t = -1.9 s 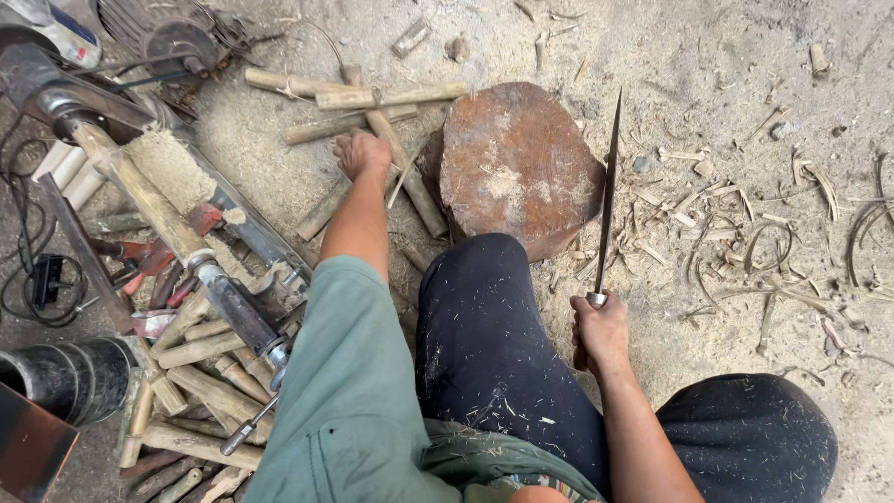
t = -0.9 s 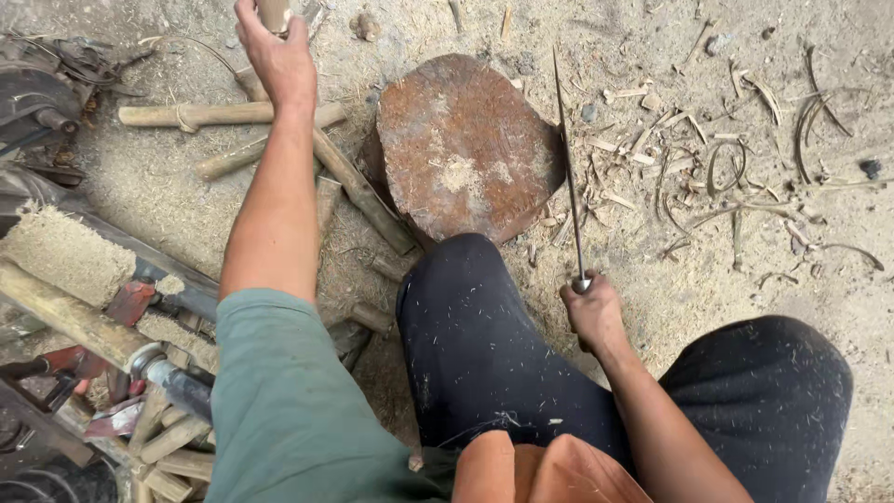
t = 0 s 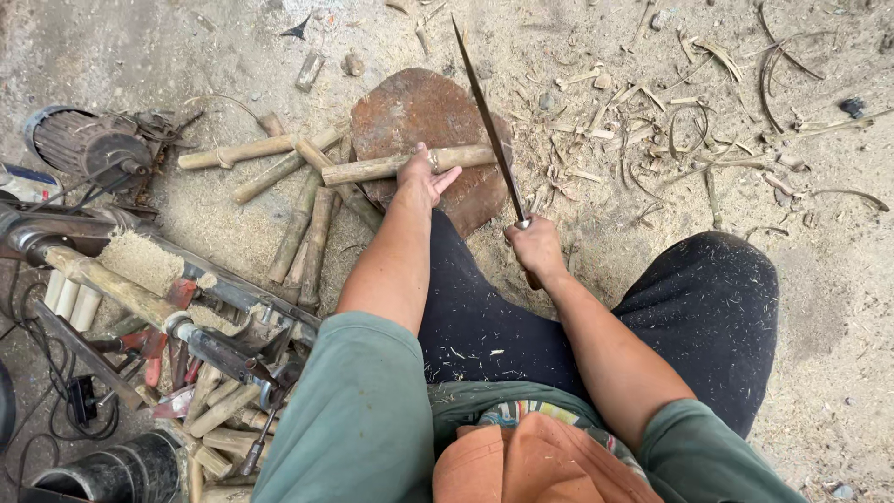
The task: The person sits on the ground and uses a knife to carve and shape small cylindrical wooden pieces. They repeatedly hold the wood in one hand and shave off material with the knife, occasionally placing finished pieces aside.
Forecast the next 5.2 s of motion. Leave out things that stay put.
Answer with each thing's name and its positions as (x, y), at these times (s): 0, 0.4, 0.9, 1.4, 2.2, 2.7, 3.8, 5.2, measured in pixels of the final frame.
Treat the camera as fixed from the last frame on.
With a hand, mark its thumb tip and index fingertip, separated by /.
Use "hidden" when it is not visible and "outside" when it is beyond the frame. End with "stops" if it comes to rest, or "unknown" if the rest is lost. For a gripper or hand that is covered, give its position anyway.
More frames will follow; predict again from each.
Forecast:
machete with wooden handle: (497, 151) (524, 138) (532, 123) (487, 172) (478, 126) (443, 128) (430, 136) (445, 162)
bamboo piece with hollow end: (408, 165) (415, 168) (381, 136) (375, 141) (421, 151) (404, 167) (427, 185) (437, 206)
left hand: (422, 143)/(433, 153) (424, 150)/(436, 159) (416, 134)/(390, 128) (406, 133)/(395, 134) (392, 185)/(395, 159) (371, 159)/(342, 139) (394, 196)/(382, 168) (389, 222)/(396, 204)
right hand: (511, 232)/(513, 230) (518, 227)/(521, 231) (520, 202)/(528, 196) (494, 245)/(496, 249) (495, 221)/(496, 217) (482, 235)/(486, 229) (485, 257)/(498, 262) (492, 275)/(500, 274)

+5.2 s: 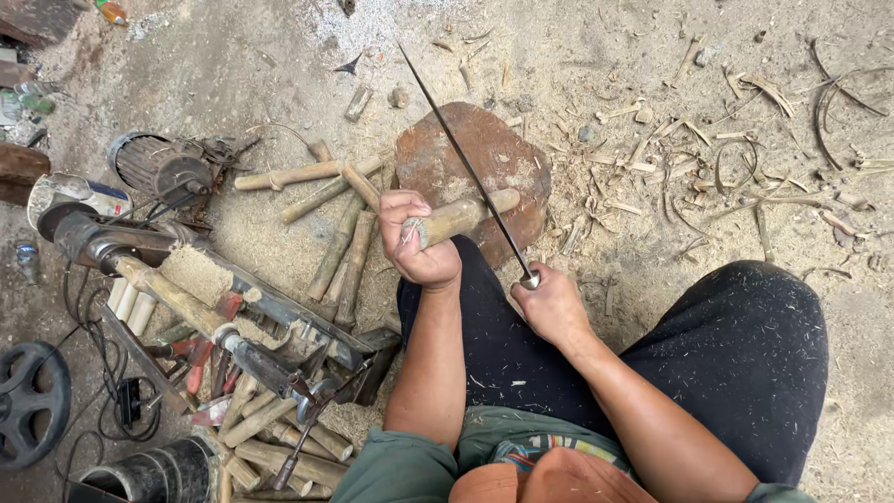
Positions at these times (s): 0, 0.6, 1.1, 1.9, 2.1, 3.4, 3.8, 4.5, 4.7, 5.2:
machete with wooden handle: (472, 175) (441, 163) (461, 147) (443, 179) (455, 168) (475, 156) (443, 154) (454, 174) (433, 167) (492, 198)
bamboo piece with hollow end: (461, 217) (455, 213) (441, 208) (451, 211) (451, 210) (453, 213) (459, 214) (470, 217) (468, 208) (465, 215)
left hand: (414, 232)/(422, 214) (397, 223)/(408, 213) (369, 213)/(403, 210) (383, 215)/(390, 213) (385, 216)/(394, 214) (410, 217)/(408, 215) (411, 223)/(407, 222) (418, 229)/(430, 223) stops
right hand: (515, 286)/(524, 285) (509, 293)/(528, 297) (509, 278)/(524, 274) (505, 288)/(513, 285) (517, 278)/(524, 283) (518, 281)/(527, 280) (517, 291)/(529, 290) (525, 300)/(533, 299) (522, 301)/(542, 308) (532, 281)/(537, 284)

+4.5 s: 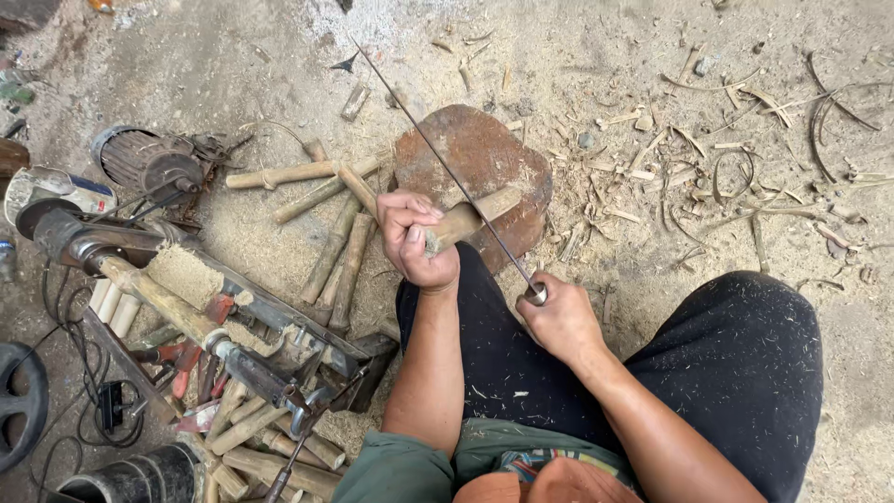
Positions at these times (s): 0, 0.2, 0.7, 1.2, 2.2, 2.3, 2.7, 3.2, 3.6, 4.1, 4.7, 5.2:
machete with wooden handle: (451, 175) (430, 167) (487, 199) (497, 176) (484, 184) (469, 169) (437, 157) (430, 146) (417, 140) (433, 150) (449, 163) (479, 187)
bamboo piece with hollow end: (469, 218) (468, 209) (464, 216) (446, 207) (441, 205) (441, 207) (449, 203) (458, 200) (454, 199) (454, 198) (461, 214) (460, 219)
left hand: (417, 230)/(428, 223) (420, 227)/(430, 219) (416, 228)/(425, 219) (377, 214)/(390, 212) (368, 209)/(392, 212) (366, 214)/(393, 215) (356, 212)/(406, 205) (411, 210)/(410, 203) (391, 208)/(390, 202) (387, 209)/(387, 201) (406, 217)/(396, 210) (403, 223)/(397, 217)
right hand: (522, 301)/(530, 300) (519, 302)/(539, 309) (528, 282)/(533, 285) (523, 271)/(529, 268) (511, 274)/(520, 273) (508, 277)/(522, 263) (503, 280)/(513, 278) (505, 276)/(516, 279) (499, 277)/(515, 280) (507, 276)/(513, 275) (507, 277)/(517, 281) (518, 280)/(523, 281)

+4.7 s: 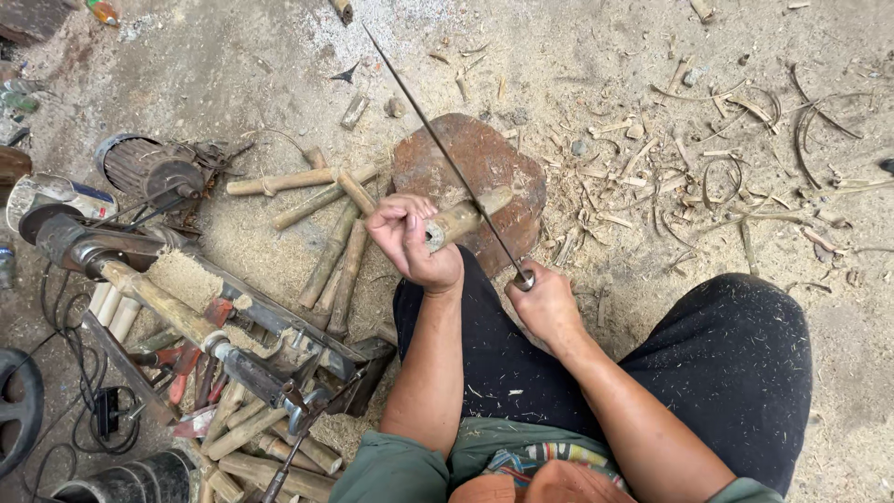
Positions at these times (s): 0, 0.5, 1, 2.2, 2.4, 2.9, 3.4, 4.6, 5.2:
machete with wooden handle: (454, 168) (483, 193) (508, 189) (404, 164) (453, 185) (498, 192) (503, 198) (441, 189) (483, 185)
bamboo piece with hollow end: (465, 218) (465, 222) (451, 210) (460, 219) (461, 218) (459, 220) (445, 212) (443, 220) (421, 213)
left hand: (411, 220)/(401, 213) (408, 226)/(401, 220) (388, 211)/(386, 204) (402, 227)/(389, 222) (405, 227)/(393, 220) (405, 228)/(389, 216) (382, 221)/(385, 213) (370, 226)/(384, 231) (340, 226)/(369, 217)
right hand: (509, 281)/(519, 286) (520, 285)/(525, 286) (530, 276)/(538, 280) (497, 307)/(513, 307) (513, 288)/(520, 286) (531, 286)/(534, 284) (529, 274)/(536, 275) (495, 292)/(503, 291) (511, 275)/(517, 276)

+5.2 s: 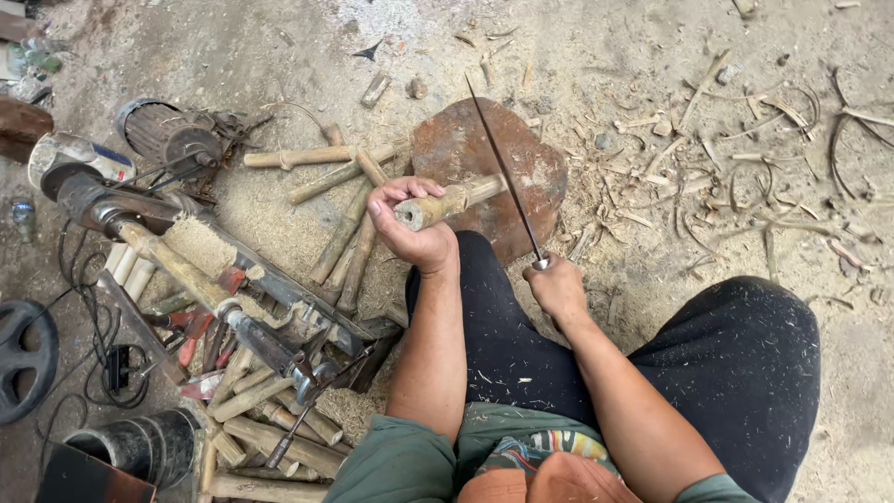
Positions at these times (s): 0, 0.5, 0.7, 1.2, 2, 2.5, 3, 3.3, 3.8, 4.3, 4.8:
machete with wooden handle: (508, 182) (541, 189) (540, 181) (531, 183) (520, 194) (530, 186) (522, 188) (536, 171) (466, 136) (486, 163) (495, 166)
bamboo piece with hollow end: (451, 200) (116, 383) (73, 441) (243, 461) stops
greenish bamboo piece with pinhole end: (373, 170) (373, 170) (373, 170) (373, 170) (366, 156) (385, 127) (354, 120) (447, 129) (523, 169) (520, 174) (511, 183)
left hand: (372, 206)/(400, 200) (80, 497)/(150, 404) (146, 443)/(136, 397) (417, 225)/(410, 238) (389, 197)/(404, 198) (403, 184)/(371, 174) (350, 124)/(339, 132) (406, 132)/(389, 139) (458, 191)/(441, 181) (453, 193)/(435, 183) (444, 194)/(424, 189)
right hand: (530, 273)/(535, 275) (547, 258)/(555, 258) (546, 256)/(554, 253) (539, 262)/(548, 260) (530, 270)/(539, 269) (537, 261)/(545, 262) (532, 267)/(537, 267) (530, 253)/(537, 249) (525, 252)/(533, 255) (524, 260)/(529, 256) (527, 261)/(536, 258)

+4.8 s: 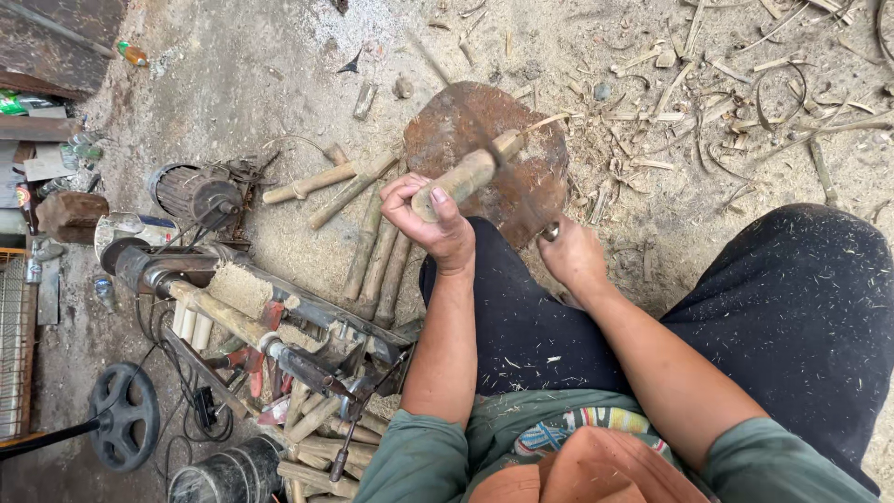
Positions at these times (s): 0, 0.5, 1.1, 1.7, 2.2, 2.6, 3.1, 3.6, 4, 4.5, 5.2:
machete with wooden handle: (489, 142) (460, 129) (522, 133) (480, 123) (440, 136) (477, 141) (472, 138) (461, 134) (519, 157) (526, 157) (531, 146)
greenish bamboo piece with pinhole end: (469, 172) (480, 165) (474, 167) (475, 161) (474, 166) (480, 169) (468, 184) (476, 182) (470, 199) (471, 202) (461, 190)
left hand: (432, 188)/(412, 187) (431, 182)/(442, 182) (416, 178)/(431, 182) (407, 183)/(431, 183) (405, 185)/(431, 185) (419, 179)/(455, 182) (389, 216)/(446, 201) (429, 191)/(416, 186) (423, 200)/(412, 196) (419, 204)/(408, 199) (379, 199)/(374, 187)
right hand: (544, 233)/(553, 228) (529, 231)/(537, 227) (551, 221)/(556, 221) (541, 239)/(557, 240) (539, 240)/(543, 244) (545, 238)/(558, 244) (534, 245)/(546, 246) (528, 253)/(539, 247) (553, 241)/(560, 240) (559, 237)/(565, 234) (564, 239)/(568, 234)

